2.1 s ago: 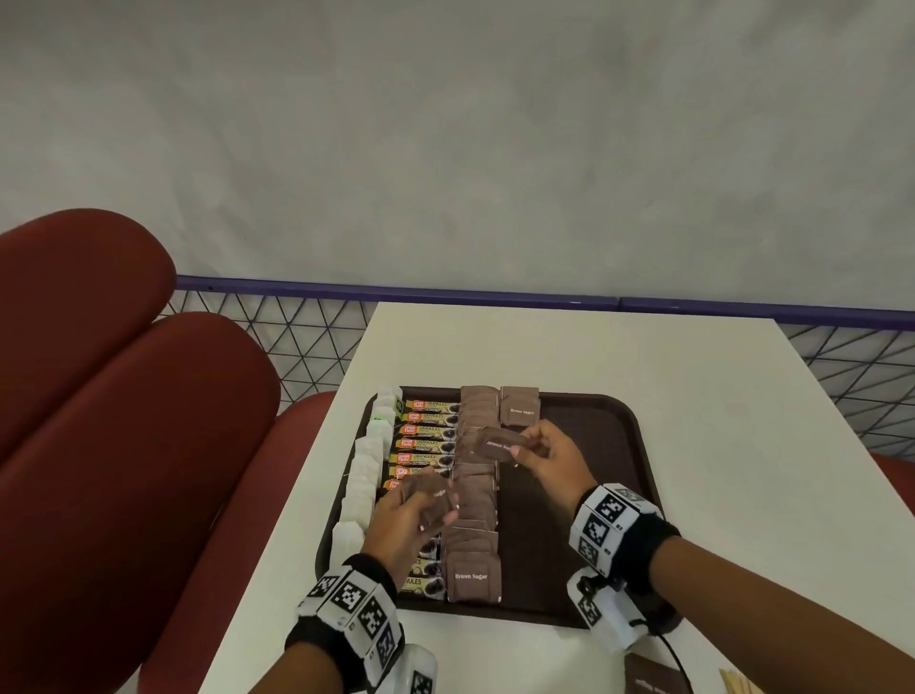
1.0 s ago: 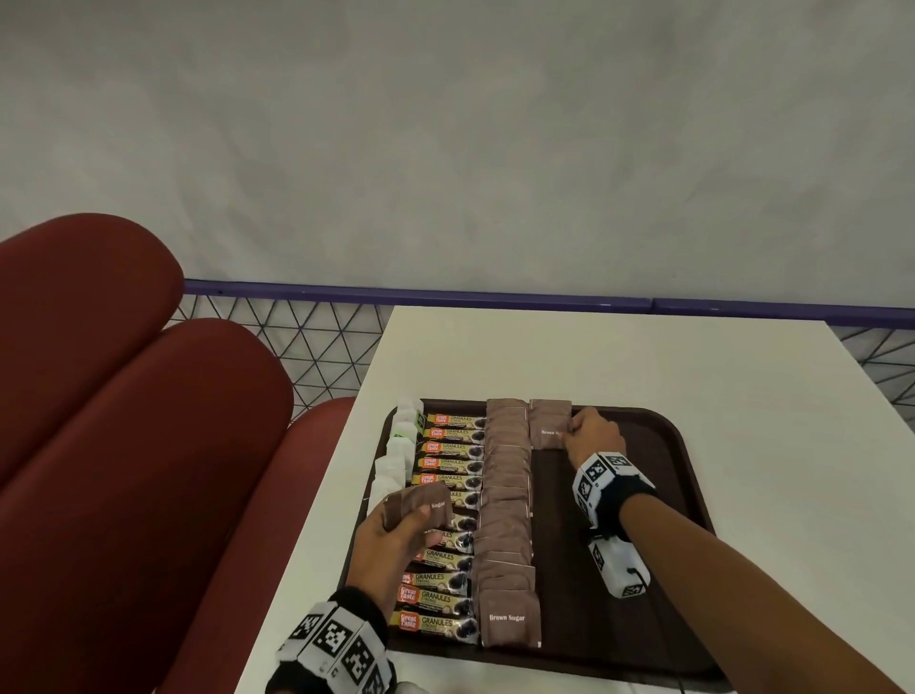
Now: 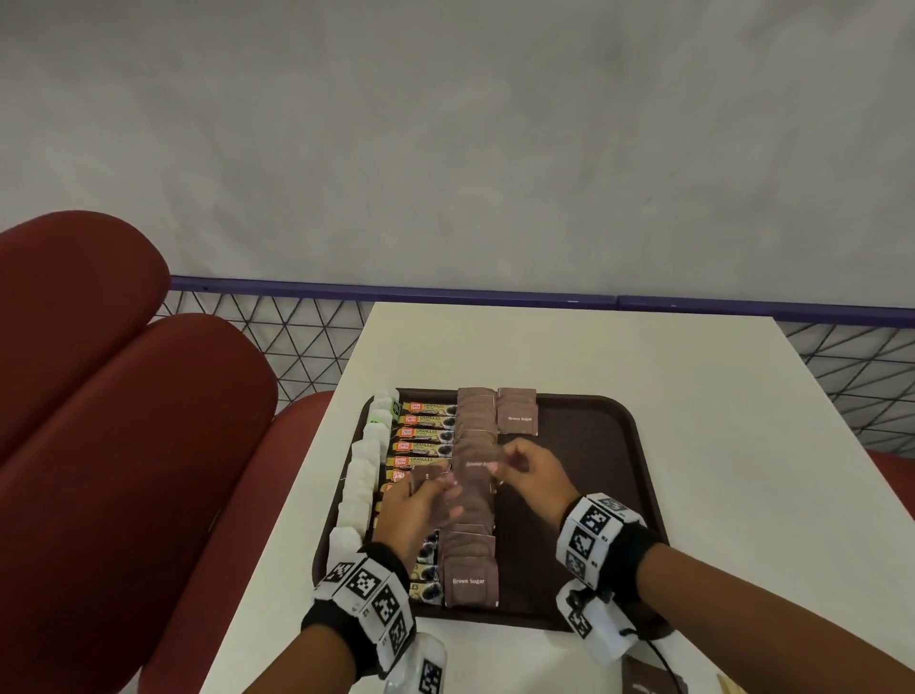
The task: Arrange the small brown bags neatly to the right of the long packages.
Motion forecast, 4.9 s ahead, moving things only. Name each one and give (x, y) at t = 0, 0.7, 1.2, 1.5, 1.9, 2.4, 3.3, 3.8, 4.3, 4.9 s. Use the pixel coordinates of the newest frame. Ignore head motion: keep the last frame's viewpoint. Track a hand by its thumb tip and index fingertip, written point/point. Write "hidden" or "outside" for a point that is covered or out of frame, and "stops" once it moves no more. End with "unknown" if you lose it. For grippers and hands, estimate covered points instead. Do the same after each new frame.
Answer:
brown sugar packet: (480, 461) (516, 427) (516, 426) (516, 426) hidden hidden hidden hidden hidden hidden
brown sugar packet: (427, 484) (398, 489) (422, 493) (444, 468) (491, 444) (517, 435) (520, 443) stops
left hand: (447, 479)/(454, 465) (401, 471)/(408, 453) (414, 482)/(415, 474) (434, 475)/(432, 466) (432, 493)/(425, 464) (407, 507)/(404, 481) outside/(515, 691) outside outside/(496, 663) outside/(505, 655)
right hand: (489, 467)/(497, 464) (527, 428)/(538, 430) (527, 423)/(542, 409) (474, 479)/(478, 449) (503, 448)/(506, 446) (530, 439)/(537, 437) (573, 548)/(580, 529) outside/(608, 693) outside/(583, 661) outside/(542, 665)

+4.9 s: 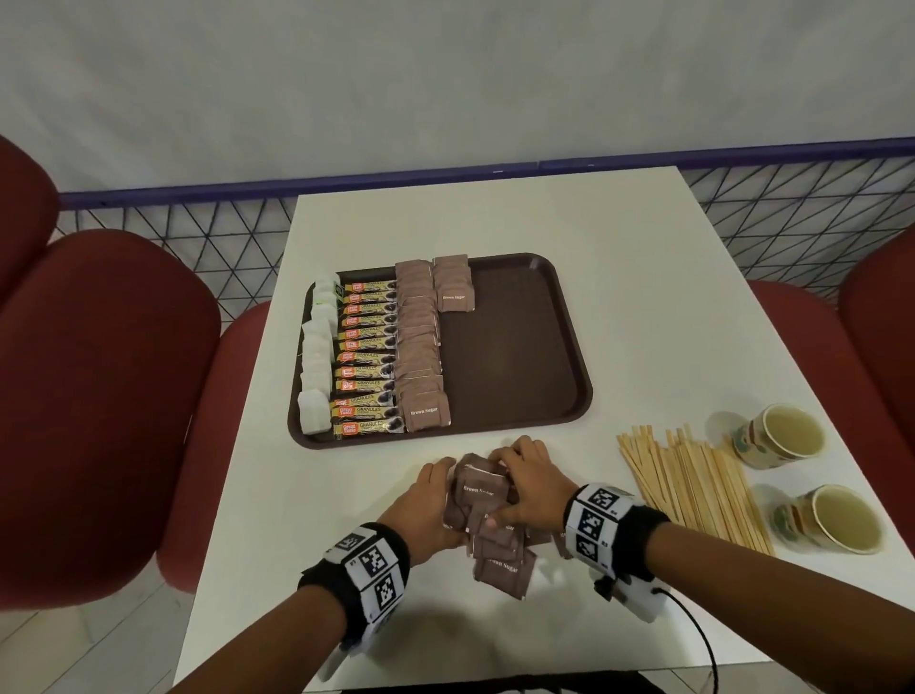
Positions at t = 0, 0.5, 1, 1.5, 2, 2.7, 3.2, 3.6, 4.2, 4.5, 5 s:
large bunch of brown sugar packets: (483, 498) (472, 491) (462, 484) (464, 477) (466, 451) (446, 434) (429, 427) (424, 426) (413, 414) (406, 408) (375, 403)
brown sugar packet: hidden hidden hidden hidden hidden hidden hidden hidden (440, 408) (440, 382) (481, 304)
left hand: (476, 535)/(459, 453) (467, 519)/(455, 480) (465, 480)/(451, 469) (479, 480)/(461, 466) (423, 441)/(425, 425) (428, 399)/(463, 413) (430, 399)/(434, 397) (446, 431)/(453, 422) (436, 425)/(435, 404) (432, 420)/(429, 396) (399, 411)/(393, 390)
right hand: (484, 520)/(489, 455) (483, 533)/(480, 465) (485, 509)/(470, 467) (471, 490)/(464, 461) (492, 465)/(484, 425) (447, 435)/(454, 411) (424, 416)/(431, 385) (441, 378)/(416, 378) (444, 427)/(452, 419) (451, 401)/(460, 406) (485, 298)/(487, 295)

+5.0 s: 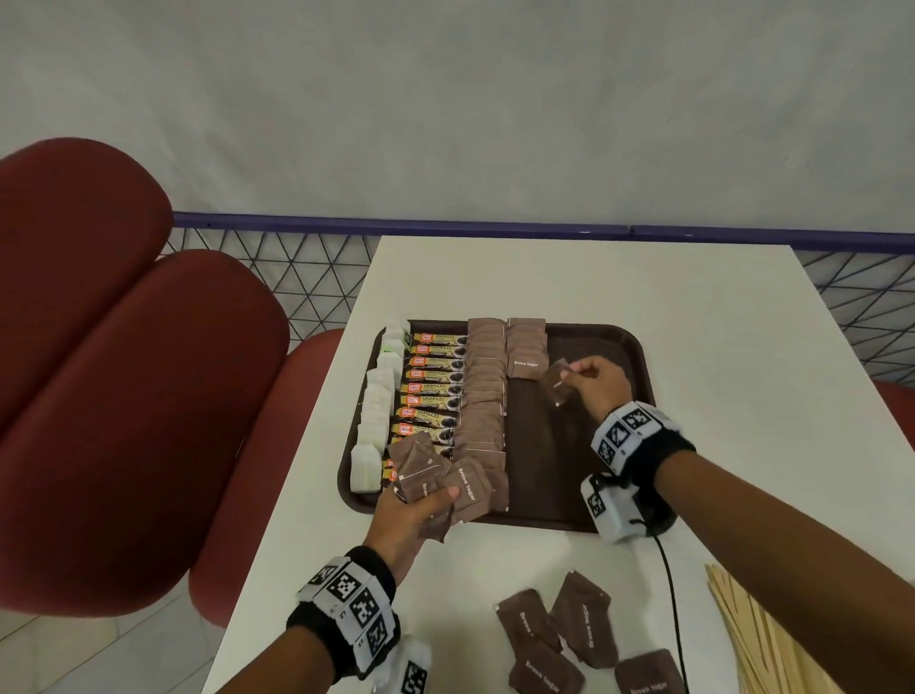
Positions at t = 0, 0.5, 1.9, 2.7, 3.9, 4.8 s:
large bunch of brown sugar packets: (433, 482) (419, 484) (444, 470) (414, 479) (467, 491) (430, 485)
brown sugar packet: (558, 381) (527, 371) (532, 379) hidden hidden hidden
brown sugar packet: hidden hidden (513, 443) (524, 381) (530, 388) hidden
brown sugar packet: hidden hidden hidden hidden (479, 448) (538, 385)
left hand: (457, 492)/(452, 465) (437, 493)/(435, 470) (477, 476)/(472, 462) (441, 477)/(442, 471) (486, 477)/(491, 465) (446, 465)/(454, 459)
right hand: (563, 373)/(566, 370) (540, 373)/(548, 368) (520, 452)/(530, 445) (534, 380)/(535, 376) (476, 436)/(482, 440) (552, 391)/(558, 384)

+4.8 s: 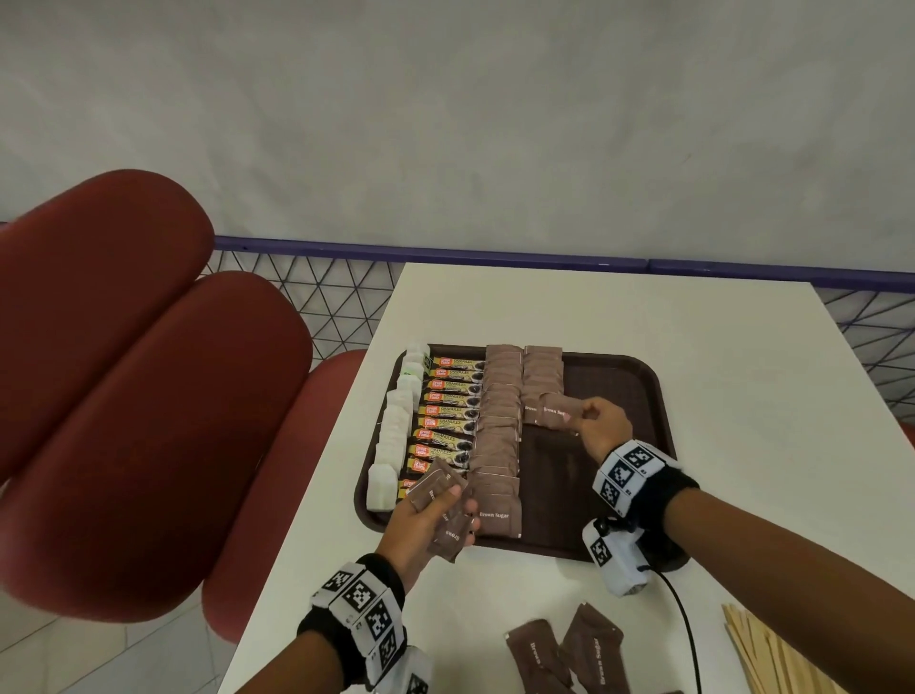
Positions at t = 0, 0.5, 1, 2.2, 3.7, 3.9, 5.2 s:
large bunch of brown sugar packets: (445, 507) (437, 503) (446, 505) (463, 510) (470, 512) (459, 516) (449, 506)
brown sugar packet: hidden hidden hidden (570, 418) (548, 436) hidden hidden
brown sugar packet: hidden hidden hidden hidden (499, 489) (533, 456) (537, 440)
left hand: (462, 487)/(469, 482) (452, 490)/(458, 485) (453, 502)/(475, 499) (476, 519)/(479, 486) (486, 516)/(494, 487) (478, 516)/(484, 486) (462, 502)/(464, 489)
right hand: (567, 419)/(573, 413) (550, 424)/(561, 418) (551, 417)/(565, 396) (577, 422)/(579, 419) (499, 486)/(512, 477) (536, 457)/(549, 447) (545, 439)/(554, 409)

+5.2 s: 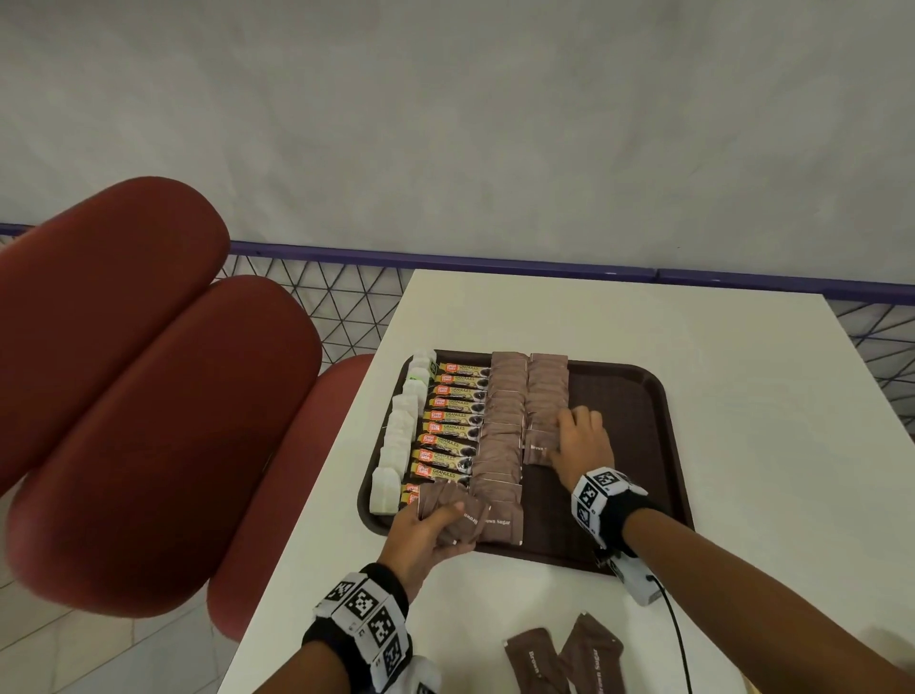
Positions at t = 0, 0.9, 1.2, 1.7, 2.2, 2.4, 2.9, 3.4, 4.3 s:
brown sugar packet: hidden (500, 502) (550, 458) (549, 456) (542, 457) (540, 460) (540, 460) hidden hidden
brown sugar packet: hidden hidden hidden hidden (453, 497) (456, 495) (475, 496) (522, 476) (542, 471)
left hand: (464, 507)/(465, 494) (485, 512)/(480, 498) (452, 502)/(468, 500) (451, 494)/(453, 484) (452, 501)/(457, 491) (451, 506)/(458, 492) (467, 502)/(463, 486) (468, 505)/(475, 500) (444, 496)/(446, 491)
right hand: (548, 446)/(558, 417) (503, 499)/(487, 475) (562, 468)/(561, 462) (558, 459)/(562, 452) (553, 448)/(565, 442) (552, 452)/(571, 425) (506, 464)/(515, 436) (529, 481)/(531, 470) (554, 464)/(566, 456)

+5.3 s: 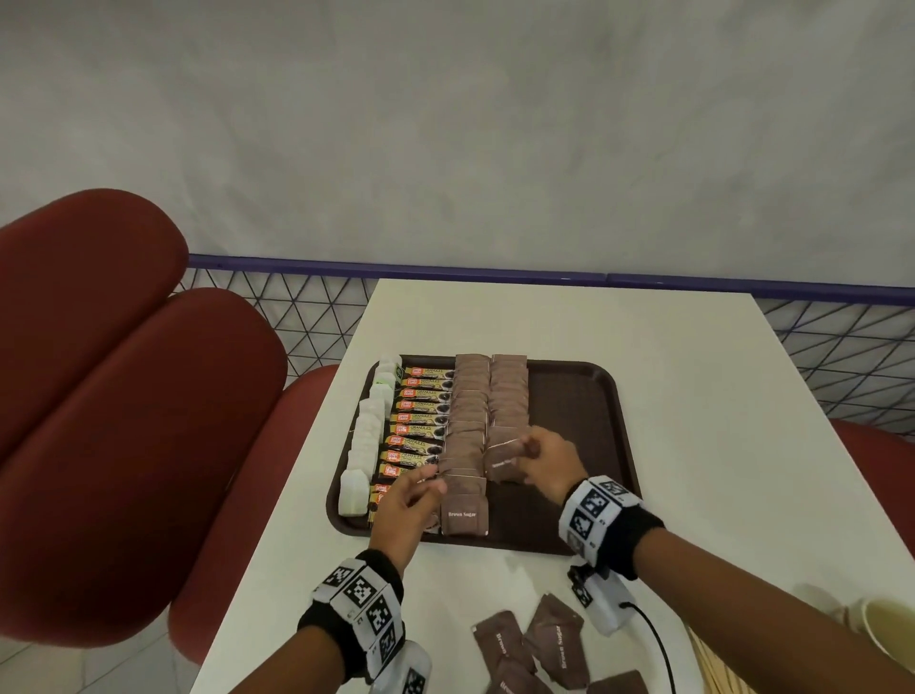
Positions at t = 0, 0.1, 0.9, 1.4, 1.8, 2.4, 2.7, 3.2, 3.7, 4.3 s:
small bunch of brown sugar packets: (533, 648) (533, 648) (533, 648) (533, 648) (539, 651) (530, 634) (525, 611) (482, 551) (456, 562) (423, 553)
brown sugar packet: hidden hidden hidden hidden hidden hidden hidden hidden (483, 553) (512, 492)
left hand: (444, 482)/(438, 466) (439, 488)/(437, 475) (446, 548)/(452, 533) (509, 691)/(505, 588) (505, 678)/(510, 588) (515, 666)/(518, 601) (519, 646)/(513, 597) (488, 581)/(481, 542) (457, 549)/(463, 534) (424, 540)/(427, 527)
right hand: (514, 461)/(517, 456) (525, 458)/(532, 454) (515, 467)/(530, 461) (587, 663)/(569, 577) outside/(563, 598) (542, 634)/(530, 599) (525, 632)/(518, 609) (484, 584)/(491, 541) (485, 559)/(495, 538) (519, 493)/(527, 479)

